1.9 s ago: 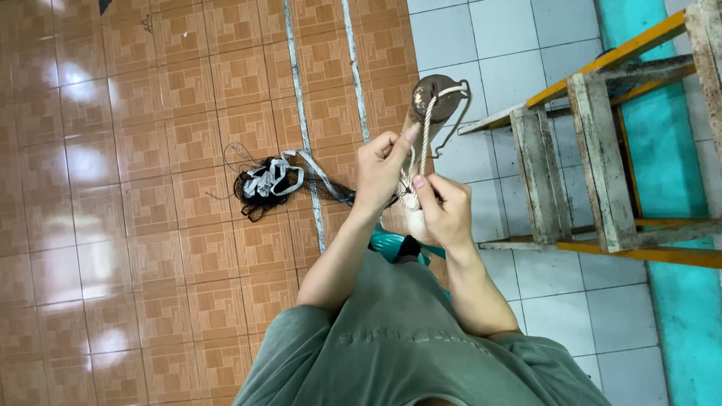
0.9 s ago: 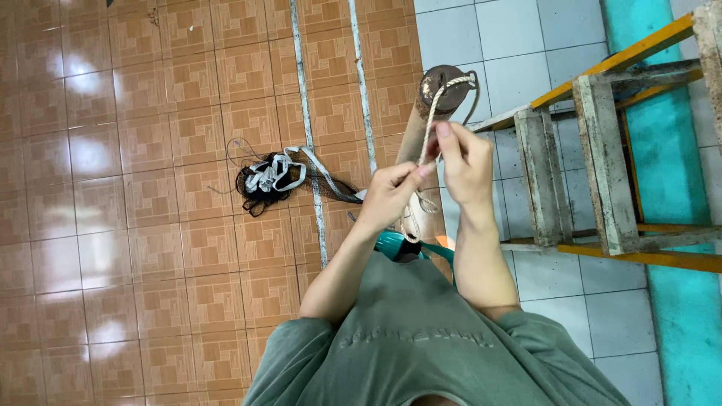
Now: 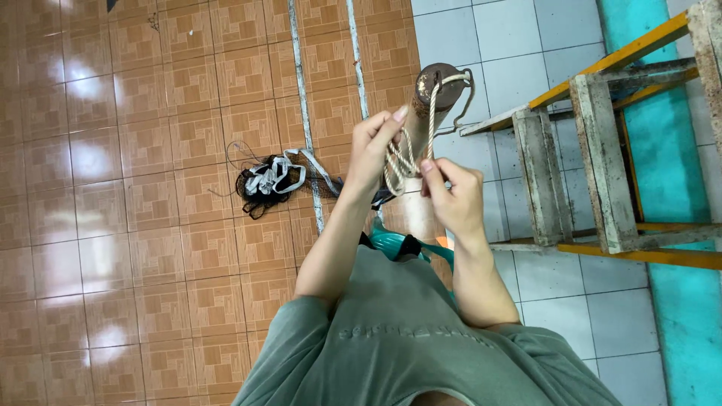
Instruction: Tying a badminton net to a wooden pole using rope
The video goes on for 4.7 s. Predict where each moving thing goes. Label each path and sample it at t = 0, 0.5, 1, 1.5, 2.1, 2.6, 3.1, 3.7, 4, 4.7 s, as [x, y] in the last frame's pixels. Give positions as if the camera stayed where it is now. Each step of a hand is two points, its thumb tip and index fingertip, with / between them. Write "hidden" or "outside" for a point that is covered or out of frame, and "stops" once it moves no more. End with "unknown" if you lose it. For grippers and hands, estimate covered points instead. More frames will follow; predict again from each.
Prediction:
cream twisted rope: [426, 160] [418, 162] [420, 138] [428, 150] [429, 127] [418, 150] [428, 132] [429, 105] [418, 119] [414, 109]
left hand: [404, 113]/[401, 141] [431, 133]/[424, 157] [427, 142]/[423, 167] [432, 173]/[419, 190] [398, 125]/[403, 147] [434, 113]/[430, 121] [434, 147]/[432, 156] [421, 155]/[416, 162] [396, 117]/[402, 143] [418, 123]/[420, 140]
right hand: [425, 160]/[422, 187] [399, 188]/[399, 209] [447, 122]/[432, 125] [429, 108]/[423, 119] [427, 135]/[423, 155] [411, 177]/[408, 196] [454, 128]/[437, 139] [423, 109]/[418, 127] [416, 132]/[413, 151] [444, 113]/[424, 121]

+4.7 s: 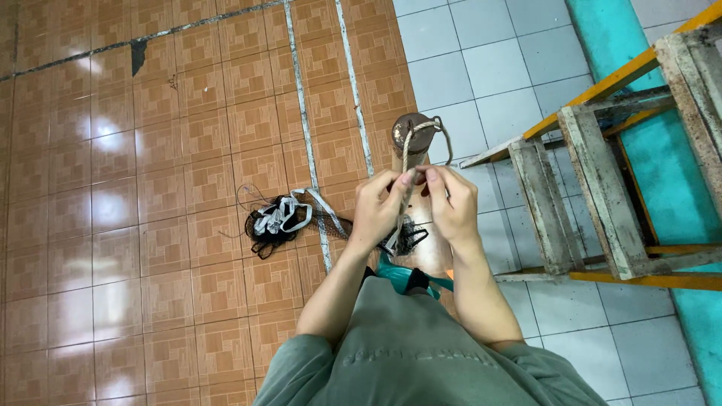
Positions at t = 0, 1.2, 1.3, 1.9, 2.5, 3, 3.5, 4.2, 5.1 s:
cream twisted rope: [405, 165] [403, 173] [402, 177] [419, 178] [415, 178] [399, 178] [398, 166] [409, 143] [414, 139]
left hand: [410, 177]/[413, 191] [406, 179]/[412, 192] [403, 188]/[409, 200] [395, 183]/[413, 190] [419, 170]/[423, 182] [400, 201]/[404, 221] [380, 165]/[395, 176] [402, 153]/[417, 176] [405, 144]/[409, 162]
right hand: [431, 168]/[415, 175] [414, 186]/[401, 199] [430, 175]/[412, 180] [417, 186]/[416, 206] [414, 219]/[414, 231] [415, 171]/[399, 185] [396, 179]/[392, 197] [397, 200]/[390, 214] [453, 172]/[459, 132]

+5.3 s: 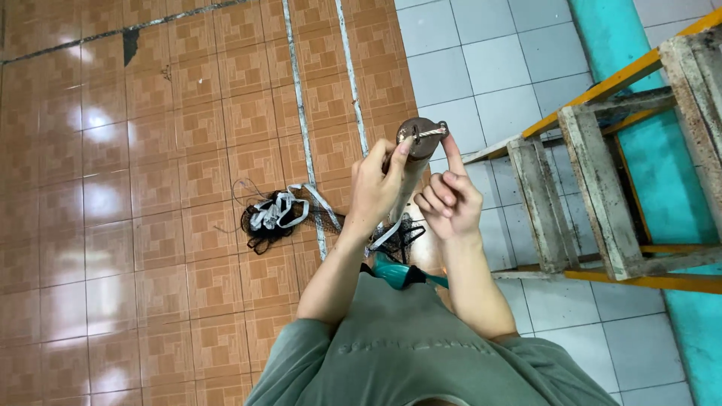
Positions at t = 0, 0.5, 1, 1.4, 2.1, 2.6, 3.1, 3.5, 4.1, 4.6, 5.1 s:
cream twisted rope: [415, 136] [393, 149] [400, 173] [406, 161] [408, 158] [404, 153] [392, 126] [401, 127] [418, 106] [424, 118] [410, 117]
left hand: [407, 145]/[405, 162] [382, 160]/[395, 156] [384, 183]/[397, 173] [399, 164]/[398, 156] [400, 164]/[408, 162] [400, 158]/[403, 151] [381, 129]/[388, 123] [391, 131]/[391, 119] [405, 109]/[413, 97] [419, 116]/[430, 108] [417, 163]/[418, 148]
right hand: [448, 177]/[447, 131] [454, 177]/[447, 159] [432, 168]/[435, 144] [426, 164]/[423, 153] [421, 160]/[426, 143] [415, 148]/[415, 142] [434, 116]/[427, 108] [414, 123]/[409, 111] [435, 112]/[432, 104] [436, 131]/[429, 116] [437, 155]/[443, 145]

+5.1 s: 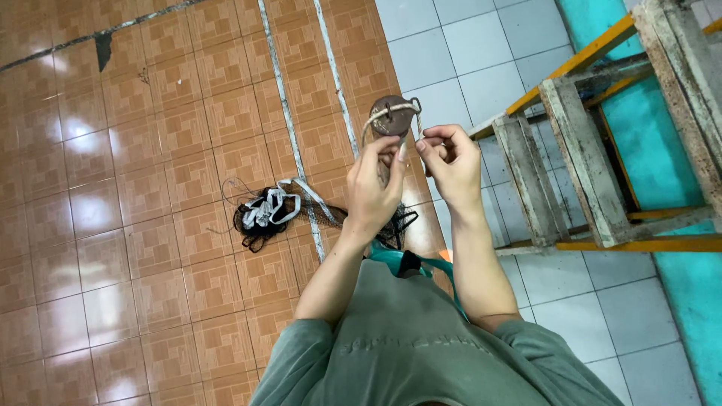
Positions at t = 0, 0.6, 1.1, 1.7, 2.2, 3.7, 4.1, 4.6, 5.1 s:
cream twisted rope: [393, 108] [413, 121] [417, 118] [410, 129] [419, 153] [407, 123] [399, 137] [397, 140] [405, 130]
left hand: [401, 155]/[401, 139] [423, 149]/[425, 163] [421, 171]/[421, 186] [397, 140]/[407, 158] [412, 115]/[428, 139] [394, 146]/[402, 149] [404, 151]/[413, 156] [404, 154]/[407, 170] [408, 161]/[413, 177]
right hand: [422, 145]/[428, 134] [417, 187]/[424, 179] [425, 119]/[411, 140] [413, 157]/[405, 170] [420, 178]/[410, 194] [408, 161]/[404, 162] [401, 201]/[393, 208] [421, 166]/[410, 165] [409, 124]/[401, 133]

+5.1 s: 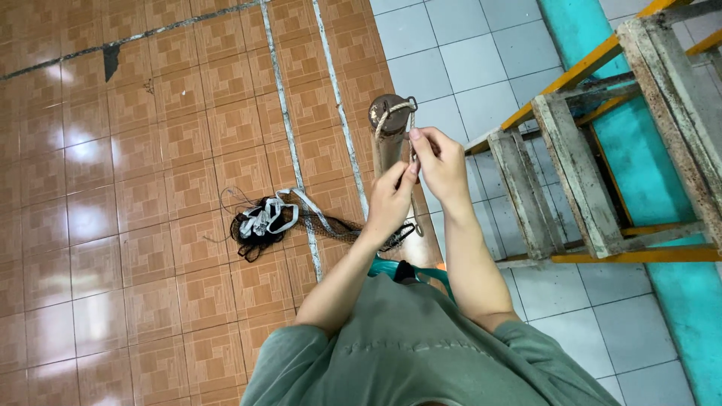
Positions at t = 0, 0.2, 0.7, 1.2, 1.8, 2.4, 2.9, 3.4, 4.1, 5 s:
cream twisted rope: [411, 138] [408, 127] [407, 130] [416, 126] [412, 129] [409, 153] [418, 128] [424, 138] stops
left hand: [414, 167]/[419, 182] [414, 175]/[416, 190] [404, 143]/[408, 163] [420, 141]/[420, 158] [416, 183]/[412, 198] [409, 131]/[421, 147] [425, 142]/[423, 167] [427, 167]/[424, 191] [418, 145]/[420, 152] [434, 172]/[426, 195]
right hand: [415, 131]/[407, 140] [403, 135]/[402, 142] [410, 163]/[403, 176] [431, 164]/[417, 186] [412, 139]/[406, 148] [412, 180]/[407, 194] [439, 161]/[426, 158] [431, 114]/[413, 130] [422, 164]/[417, 186] [436, 125]/[420, 151]

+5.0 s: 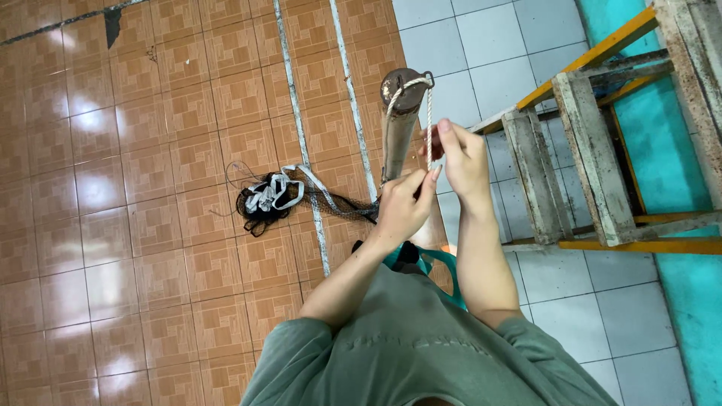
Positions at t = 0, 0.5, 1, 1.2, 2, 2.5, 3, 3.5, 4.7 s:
cream twisted rope: [429, 133] [436, 114] [424, 117] [425, 137] [431, 130] [429, 118] [412, 113] [413, 128] [413, 130]
black badminton net with white tape: [273, 195] [273, 195] [273, 195] [273, 195] [276, 192] [274, 193] [263, 198] [255, 210] [265, 204]
left hand: [436, 171]/[426, 195] [432, 176]/[426, 193] [426, 122]/[433, 132] [430, 113]/[432, 135] [433, 160]/[431, 185] [416, 134]/[424, 145] [414, 127]/[419, 144] [416, 169]/[414, 182] [374, 280]/[380, 287]
right hand: [441, 120]/[422, 146] [434, 127]/[425, 144] [425, 170]/[418, 182] [421, 176]/[417, 192] [435, 102]/[426, 112] [428, 134]/[420, 146] [415, 164]/[406, 178] [421, 118]/[407, 131] [412, 163]/[406, 181]

